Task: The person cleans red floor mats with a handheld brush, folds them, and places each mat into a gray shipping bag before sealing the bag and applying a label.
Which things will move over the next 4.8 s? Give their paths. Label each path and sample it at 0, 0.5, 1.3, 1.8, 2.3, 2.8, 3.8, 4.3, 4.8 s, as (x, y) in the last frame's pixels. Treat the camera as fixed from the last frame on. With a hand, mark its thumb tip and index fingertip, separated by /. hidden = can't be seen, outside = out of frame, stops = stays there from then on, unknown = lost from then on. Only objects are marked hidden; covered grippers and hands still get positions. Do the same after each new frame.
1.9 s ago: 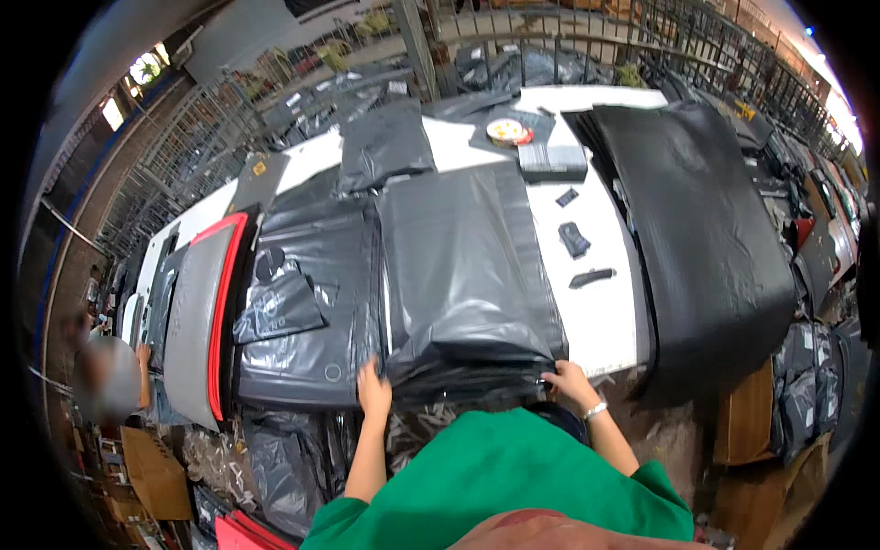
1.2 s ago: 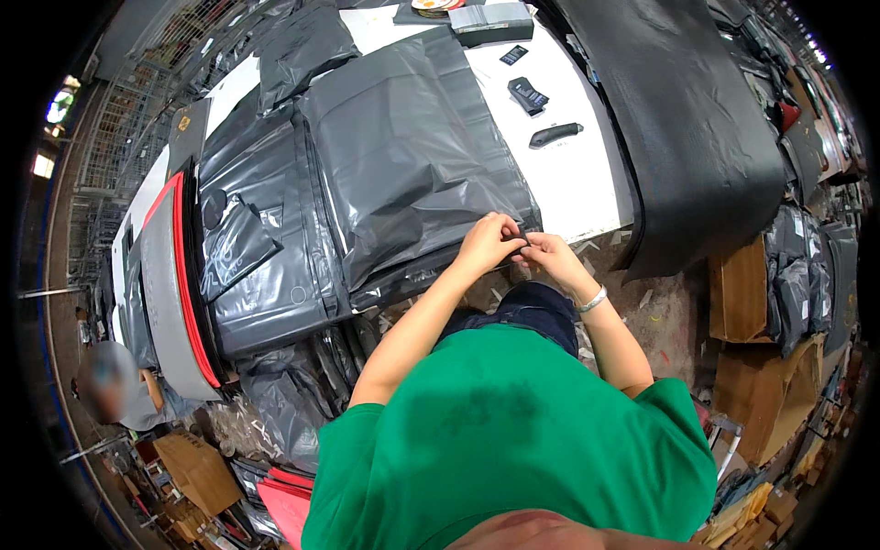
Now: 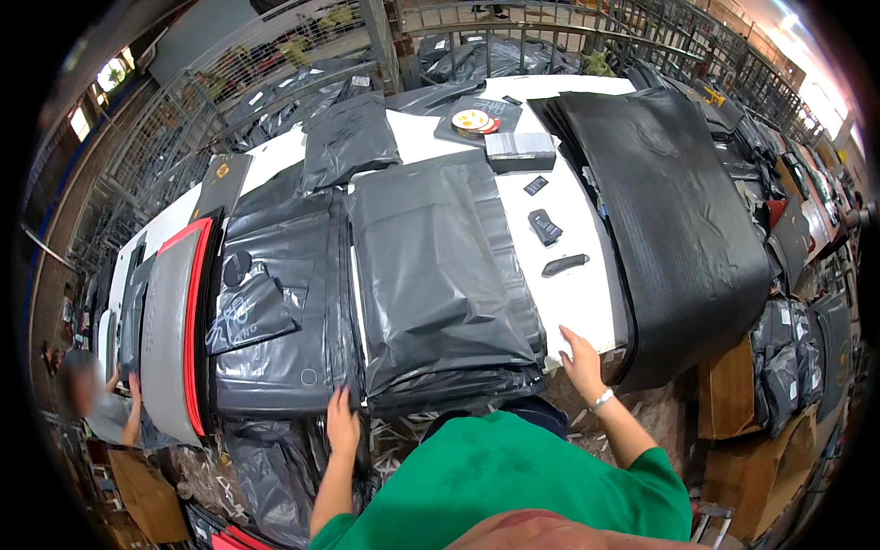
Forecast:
gray shipping bag: (433, 278) (428, 277) (418, 280) (421, 265) (425, 276) (425, 276) (425, 276) (425, 276) (432, 264)
white shipping label: hidden hidden hidden hidden (566, 312) (499, 310) (458, 362) (455, 289) (464, 288)
label backing paper: hidden hidden hidden hidden hidden hidden (415, 356) (366, 433) hidden
left hand: (355, 418)/(350, 401) (376, 381)/(390, 362) (410, 328)/(362, 314) (401, 324)/(358, 311) (414, 336)/(392, 316) (476, 358)/(479, 352) (448, 365)/(444, 371) (371, 447)/(367, 448) (390, 281)/(376, 277)
right hand: (561, 354)/(557, 333) (535, 347)/(513, 342) (489, 313)/(494, 294) (572, 283)/(580, 282) (577, 291)/(574, 301) (514, 341)/(505, 338) (472, 343)/(467, 341) (462, 315)/(458, 303) (499, 311)/(516, 316)

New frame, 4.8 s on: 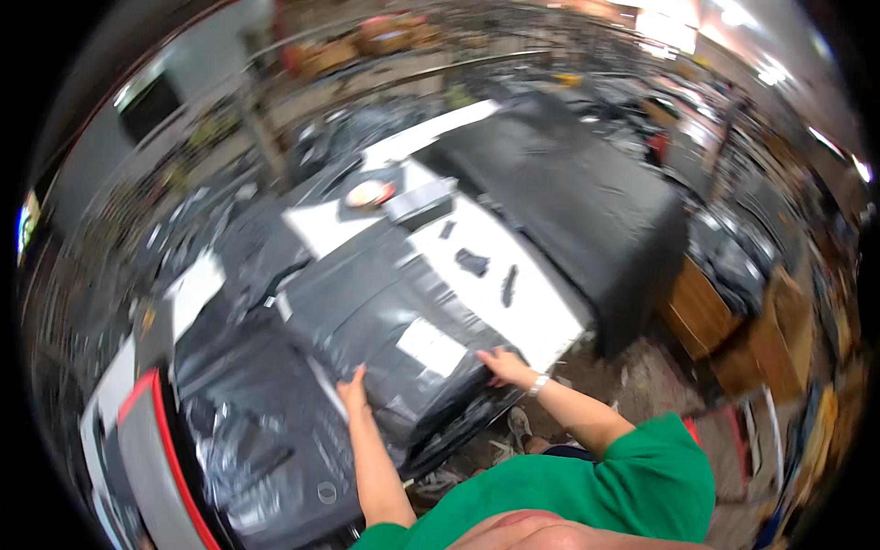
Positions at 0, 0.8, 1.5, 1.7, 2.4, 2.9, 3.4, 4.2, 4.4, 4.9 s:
gray shipping bag: (392, 337) (775, 467) hidden hidden hidden hidden hidden hidden hidden hidden
red floor mat with black backing: (571, 206) (571, 206) (571, 206) (571, 206) (592, 231) (610, 209) (614, 208) (615, 205) (630, 212) (640, 250)
small black card: hidden hidden hidden hidden (471, 262) (628, 221) hidden hidden hidden hidden
left hand: (361, 368)/(344, 369) (745, 475)/(765, 474) (613, 373)/(619, 366) (539, 325)/(539, 319) (470, 274)/(468, 272) (651, 269)/(652, 265) (638, 206)/(643, 189) (604, 202)/(602, 192) (594, 216)/(599, 205) (620, 327)/(611, 311)
right hand: (474, 352)/(489, 350) (739, 443)/(739, 435) (625, 381)/(618, 376) (618, 347)/(611, 351) (637, 385)/(634, 392) (699, 269)/(703, 277) (707, 243)/(709, 248) (690, 316)/(681, 324) (718, 295)/(711, 297) (705, 141)/(690, 134)

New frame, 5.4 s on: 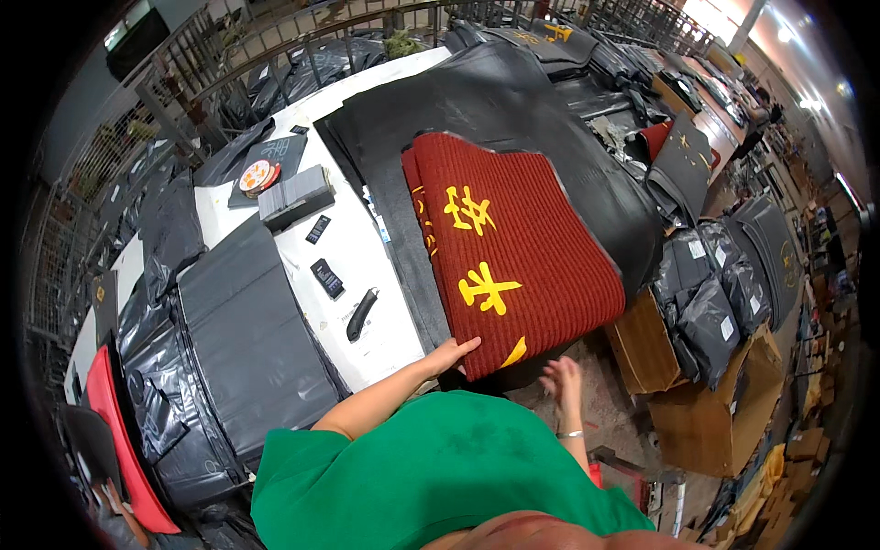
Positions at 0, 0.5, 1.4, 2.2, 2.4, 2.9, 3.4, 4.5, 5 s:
red floor mat with black backing: (516, 254) (535, 282) (483, 244) (489, 259) (494, 259) (492, 343) (522, 387) (401, 449) (397, 414)
gray shipping bag: hidden hidden hidden hidden hidden (262, 329) (262, 329) (254, 298) (253, 325)
left hand: (479, 338)/(480, 348) (520, 232)/(539, 214) (470, 312)/(480, 296) (425, 227)/(408, 228) (435, 235)/(409, 228) (432, 344)/(419, 332) (482, 477)/(472, 455) (240, 336)/(241, 325) (246, 363)/(242, 358)
right hand: (567, 360)/(563, 354) (565, 364)/(565, 352) (414, 222)/(422, 222) (494, 287)/(503, 258) (519, 282)/(541, 274) (517, 384)/(529, 372) (559, 387)/(563, 365) (434, 490)/(452, 473) (425, 457)/(435, 435)

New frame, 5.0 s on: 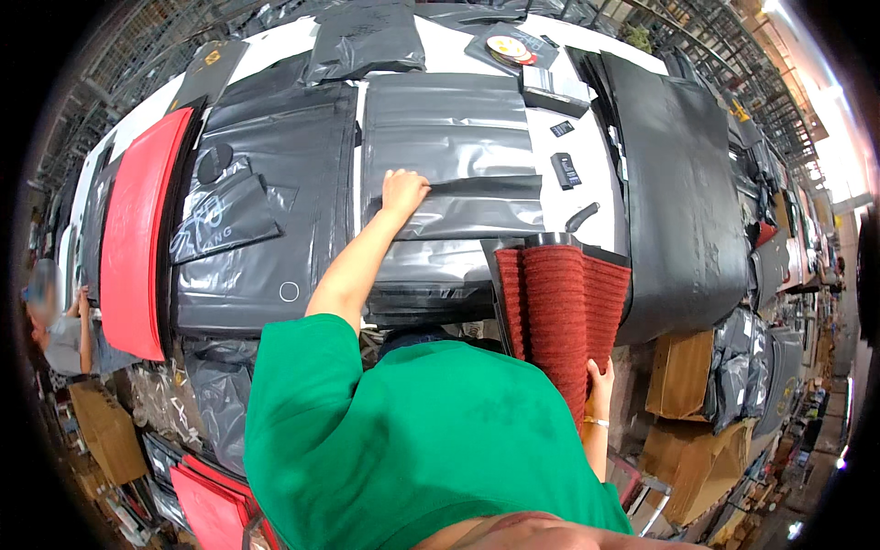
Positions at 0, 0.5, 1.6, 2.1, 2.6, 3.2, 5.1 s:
red floor mat with black backing: (564, 316) (563, 319) (506, 318) (519, 315) (469, 240) (458, 249) hidden
gray shipping bag: (451, 165) (449, 192) (400, 188) (397, 220) (442, 111) (456, 128) (516, 71)
left hand: (428, 195)/(424, 188) (427, 293)/(439, 285) (407, 296)/(436, 274) (448, 346)/(442, 340) (416, 203)/(406, 203) (407, 220)/(393, 219) outside
right hand: (591, 361)/(598, 346) (595, 360)/(600, 346) (546, 308)/(544, 301) (551, 291)/(554, 282) (521, 220)/(545, 219) (532, 197)/(533, 199) (773, 122)/(758, 95)

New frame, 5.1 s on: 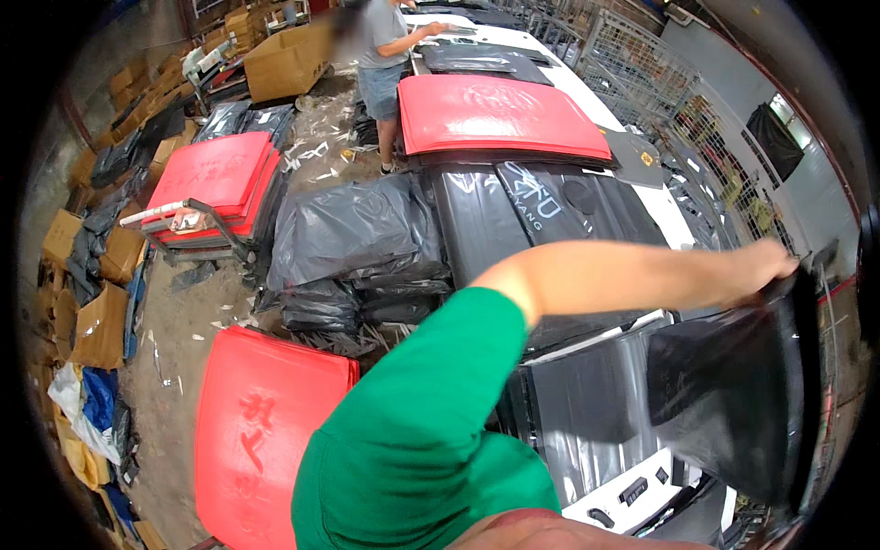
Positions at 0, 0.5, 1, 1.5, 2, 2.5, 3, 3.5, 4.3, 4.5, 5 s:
gray shipping bag: (736, 399) (586, 400) (589, 395) (591, 391) (596, 390) (600, 388) (598, 390) (607, 399) (604, 390) stops
left hand: (768, 258)/(765, 270) (485, 354)/(499, 344) (533, 496)/(537, 490) (467, 411)/(467, 413) (499, 350)/(525, 363) (521, 356)/(495, 356) (542, 390)/(557, 358) (544, 376)/(554, 349) (554, 440)/(556, 442) (550, 447)/(547, 449) (557, 443)/(552, 443)
right hand: (777, 513)/(783, 502) (536, 493)/(535, 488) (531, 500)/(532, 495) (516, 506)/(516, 499) (547, 504)/(556, 478) (593, 482)/(579, 485) (573, 458)/(586, 456) (572, 504)/(574, 513) (570, 473)/(572, 466) (569, 474)/(572, 465) (566, 467)/(573, 463)

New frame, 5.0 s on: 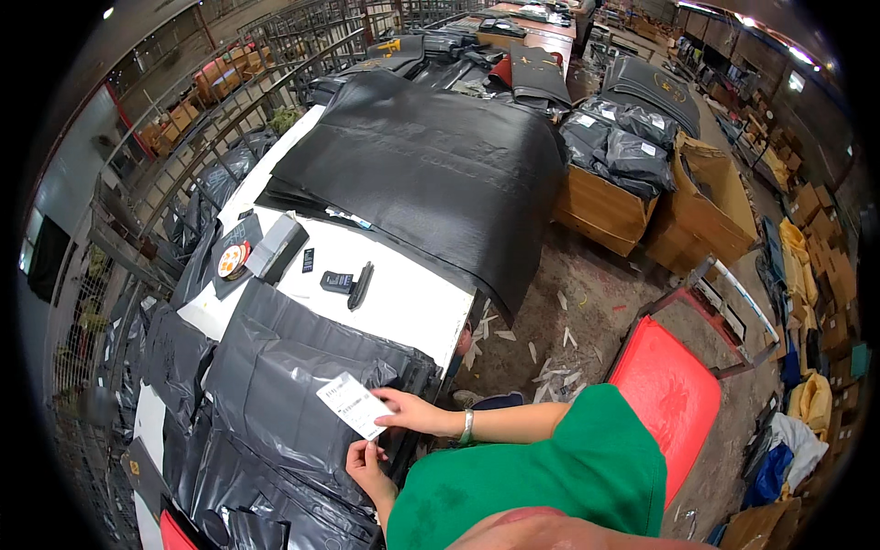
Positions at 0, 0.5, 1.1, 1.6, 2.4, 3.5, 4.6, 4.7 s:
gray shipping bag: (296, 399) (296, 399) (296, 399) (306, 411) (720, 338) hidden hidden hidden
white shipping label: (355, 406) (361, 340) (326, 390) (346, 377) hidden hidden hidden hidden
left hand: (369, 442)/(373, 444) (326, 525)/(329, 526) (389, 530)/(389, 528) (306, 432)/(299, 441) (687, 393)/(707, 380) (409, 257)/(407, 254) (367, 310)/(358, 311) (373, 308)/(371, 315)
right hand: (379, 414)/(371, 403) (384, 338)/(385, 343) (323, 394)/(309, 372) (375, 361)/(384, 351) (686, 345)/(668, 331) (529, 288)/(523, 288) (509, 274)/(492, 252) (509, 275)/(492, 253)

